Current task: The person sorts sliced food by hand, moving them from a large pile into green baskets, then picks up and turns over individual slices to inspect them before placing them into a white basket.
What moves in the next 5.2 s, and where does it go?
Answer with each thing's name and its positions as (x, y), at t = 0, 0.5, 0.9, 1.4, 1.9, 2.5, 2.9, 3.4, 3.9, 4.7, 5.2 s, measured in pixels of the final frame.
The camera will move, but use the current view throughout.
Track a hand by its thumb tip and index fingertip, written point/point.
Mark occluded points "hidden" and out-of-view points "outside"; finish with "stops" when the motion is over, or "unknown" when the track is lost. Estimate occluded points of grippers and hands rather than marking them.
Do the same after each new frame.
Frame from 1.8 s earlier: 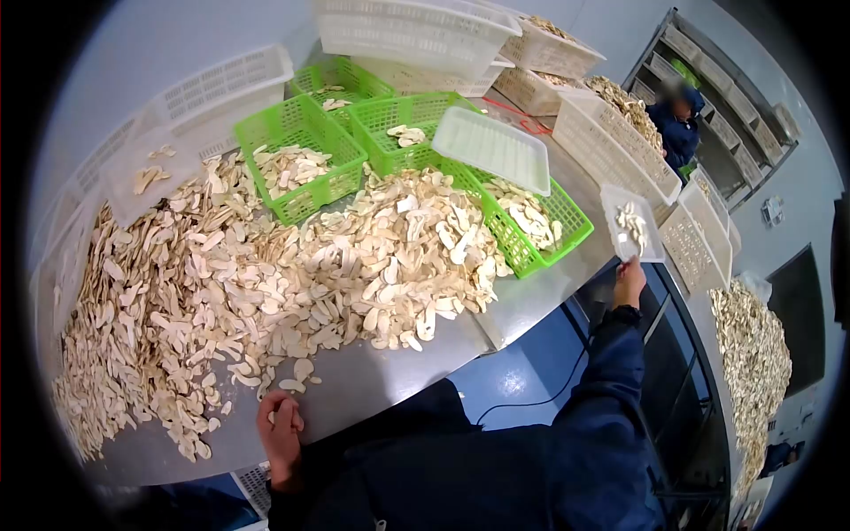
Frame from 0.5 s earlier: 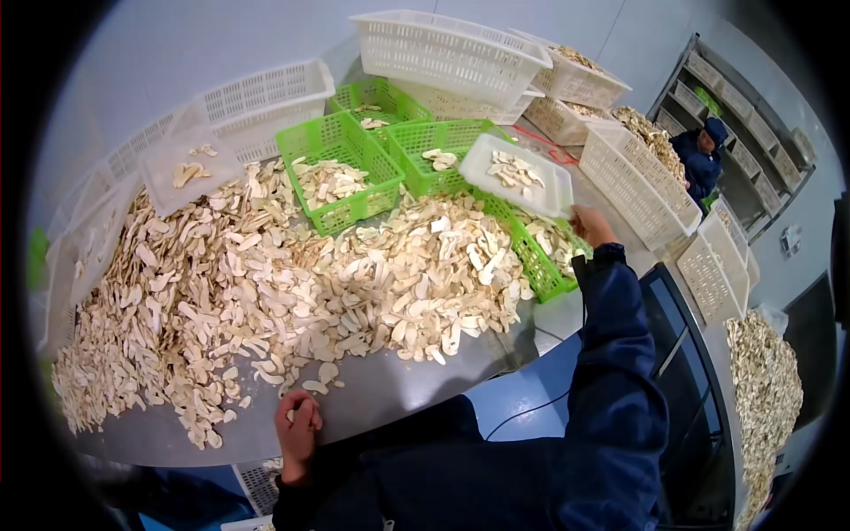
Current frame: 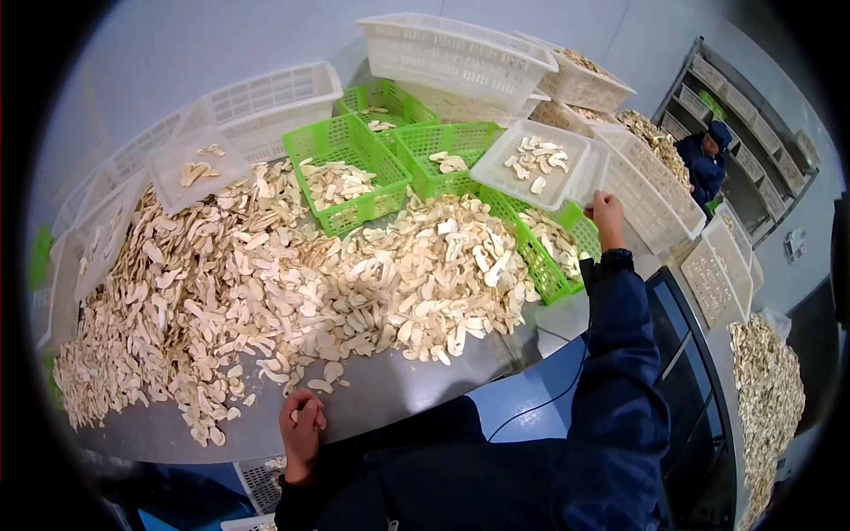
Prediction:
empty translucent tray: (571, 167) (595, 159) (603, 197) (590, 219) stops
small bunch of pale slices: (295, 416) (295, 416) (294, 416) (295, 417) (309, 411) (335, 408) (337, 410) (339, 410) (337, 411) (343, 411) (343, 419)
long narrow pale slice: hidden hidden hidden hidden hidden hidden hidden hidden (378, 278) (374, 334) (348, 397)
left hand: (312, 401)/(315, 397) (311, 401)/(314, 398) (311, 401)/(315, 399) (311, 402)/(316, 399) (308, 395)/(318, 391) (333, 383)/(346, 386) (331, 388)/(346, 386) (334, 390)/(348, 385) (334, 392)/(347, 387) (335, 386)/(351, 378) (344, 395)/(355, 377)
right hand: (596, 190)/(592, 199) (611, 190)/(610, 198) (616, 213)/(612, 215) (555, 204)/(559, 198) (435, 266)/(429, 247) (348, 267)/(353, 265) (368, 263)/(365, 263) (425, 273)/(423, 263) (388, 274)/(387, 268) (389, 316)/(378, 313) (428, 311)/(425, 303)

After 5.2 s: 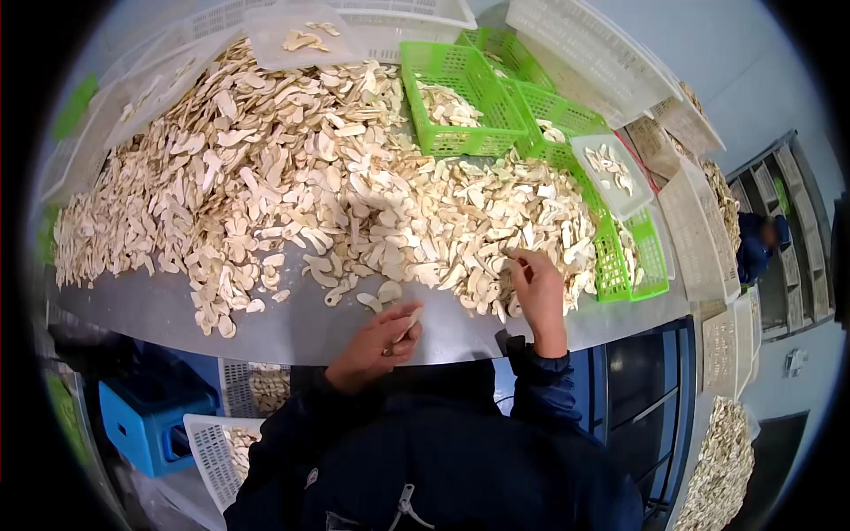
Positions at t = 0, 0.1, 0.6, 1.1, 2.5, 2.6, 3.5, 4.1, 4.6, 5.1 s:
left hand: (404, 321)/(420, 306) (404, 322)/(420, 304) (399, 319)/(416, 301) (403, 323)/(415, 311) (403, 321)/(408, 330) (402, 320)/(407, 329) (403, 321)/(411, 327) (402, 323)/(412, 329) (401, 321)/(402, 332) (406, 325)/(427, 341)
right hand: (517, 265)/(517, 256) (524, 265)/(524, 257) (509, 265)/(511, 264) (492, 272)/(498, 264) (403, 290)/(396, 268) (396, 288)/(390, 271) (393, 294)/(382, 279) (408, 287)/(403, 281) (493, 329)/(502, 312) (496, 335)/(505, 316)

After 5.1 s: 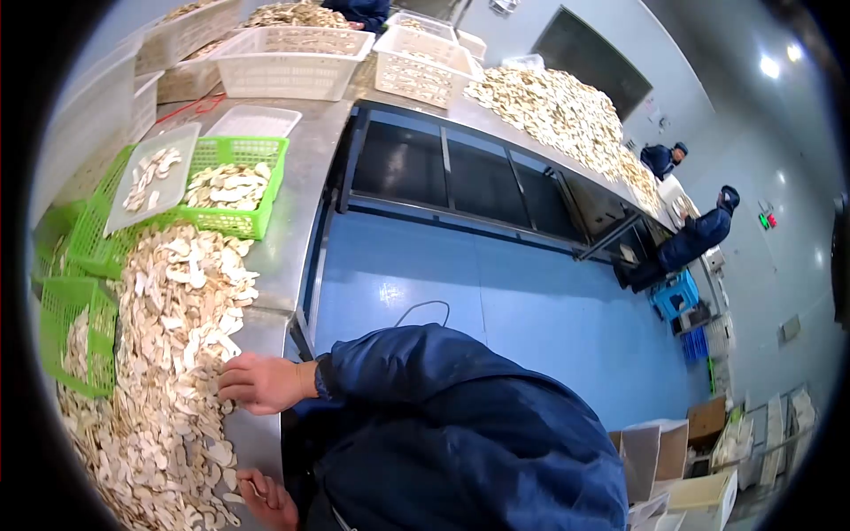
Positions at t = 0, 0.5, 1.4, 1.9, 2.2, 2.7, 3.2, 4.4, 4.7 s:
left hand: (236, 488)/(248, 474) (243, 459)/(255, 453) (235, 447)/(252, 442) (241, 448)/(256, 447) stops

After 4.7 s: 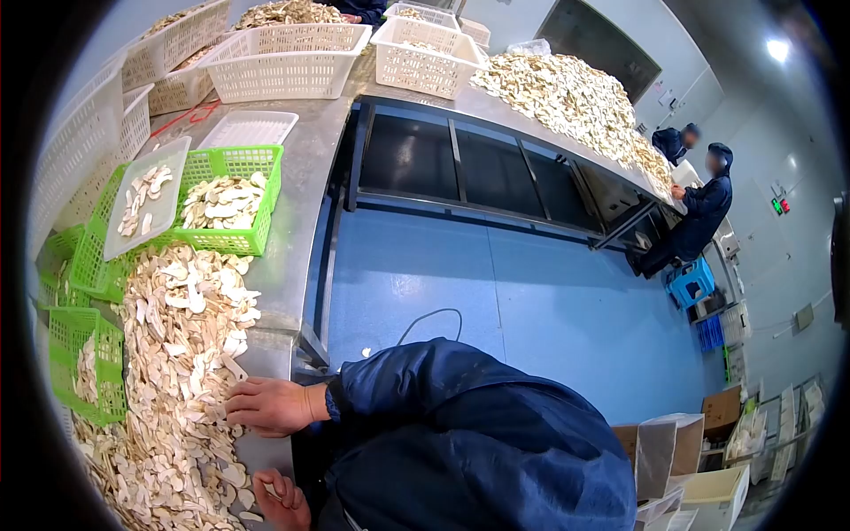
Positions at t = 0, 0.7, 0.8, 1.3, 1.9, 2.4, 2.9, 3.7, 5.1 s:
small bunch of pale slices: (270, 489) (270, 490) (270, 490) (270, 492) (246, 506) outside outside outside (231, 518)
oblong white slice: hidden hidden hidden hidden hidden hidden hidden (177, 508) (209, 494)
left hand: (254, 477)/(269, 478) (249, 476)/(264, 478) (252, 476)/(267, 479) (254, 479)/(269, 480) (228, 496)/(234, 488) outside/(207, 527) outside outside (221, 507)/(224, 503)
right hand: (255, 429)/(234, 423) (257, 429)/(237, 423) (257, 429)/(237, 423) (257, 429)/(238, 424) (234, 430)/(219, 425) outside outside (182, 504)/(174, 498) (214, 490)/(209, 488)

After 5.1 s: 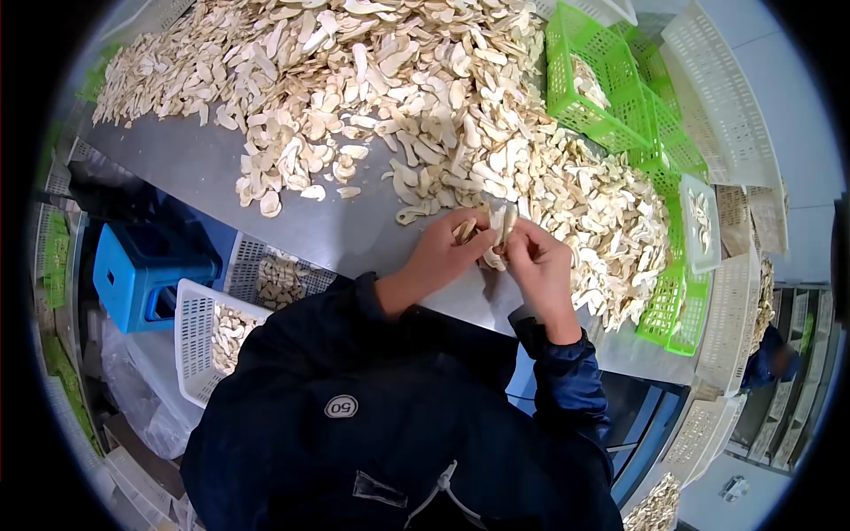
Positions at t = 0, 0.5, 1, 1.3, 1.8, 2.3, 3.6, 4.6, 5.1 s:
small bunch of pale slices: (465, 231) (471, 229) (471, 236) (477, 236) (472, 240) (465, 238) (471, 232) (477, 251) (471, 233)
oblong white slice: (506, 224) (523, 228) (542, 238) (634, 118) hidden hidden hidden hidden hidden
tapered pale slice: (495, 226) (504, 234) (514, 243) (553, 196) (605, 130) (522, 166) hidden hidden hidden
left hand: (492, 236)/(487, 236) (492, 238)/(488, 245) (496, 245)/(493, 260) (493, 248)/(496, 257) (472, 221)/(495, 210) (471, 214)/(488, 202) (491, 254)/(499, 249) (499, 272)/(503, 274) (489, 254)/(498, 250)
right hand: (511, 238)/(506, 225) (508, 245)/(507, 224) (518, 255)/(521, 258) (636, 119)/(627, 134) (624, 118)/(592, 114) (535, 180)/(528, 176) (542, 163)/(543, 180) (494, 186)/(508, 186) (506, 211)/(519, 217)

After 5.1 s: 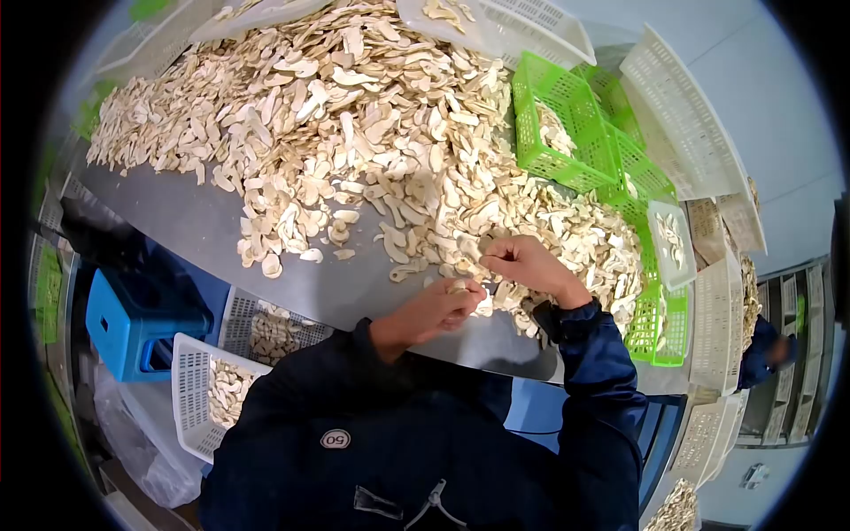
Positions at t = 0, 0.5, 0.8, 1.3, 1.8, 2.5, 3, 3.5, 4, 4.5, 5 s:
small bunch of pale slices: (458, 285) (458, 286) (447, 276) stops
curved white slice: hidden (498, 222) (486, 232) (476, 264) (465, 271) (470, 267) (464, 270) (474, 268) (627, 255) hidden hidden
long flat white slice: hidden hidden hidden hidden hidden hidden hidden hidden hidden (516, 215) (491, 229)
left hand: (475, 302)/(483, 298) (475, 303)/(484, 297) (467, 284)/(474, 277) (464, 269)/(462, 270) (464, 273)/(464, 270) (463, 270)/(464, 275) (463, 277)/(461, 277) (465, 275)/(467, 272) (470, 281)/(458, 290) (468, 280)/(471, 280) (465, 275)/(468, 277)
right hand: (487, 262)/(499, 267) (499, 219)/(497, 214) (495, 234)/(492, 234) (486, 265)/(481, 263) (482, 279)/(473, 280) (484, 270)/(475, 275) (477, 278)/(473, 276) (479, 275)/(478, 270) (638, 262)/(624, 261) (525, 221)/(520, 213) (508, 240)/(507, 240)

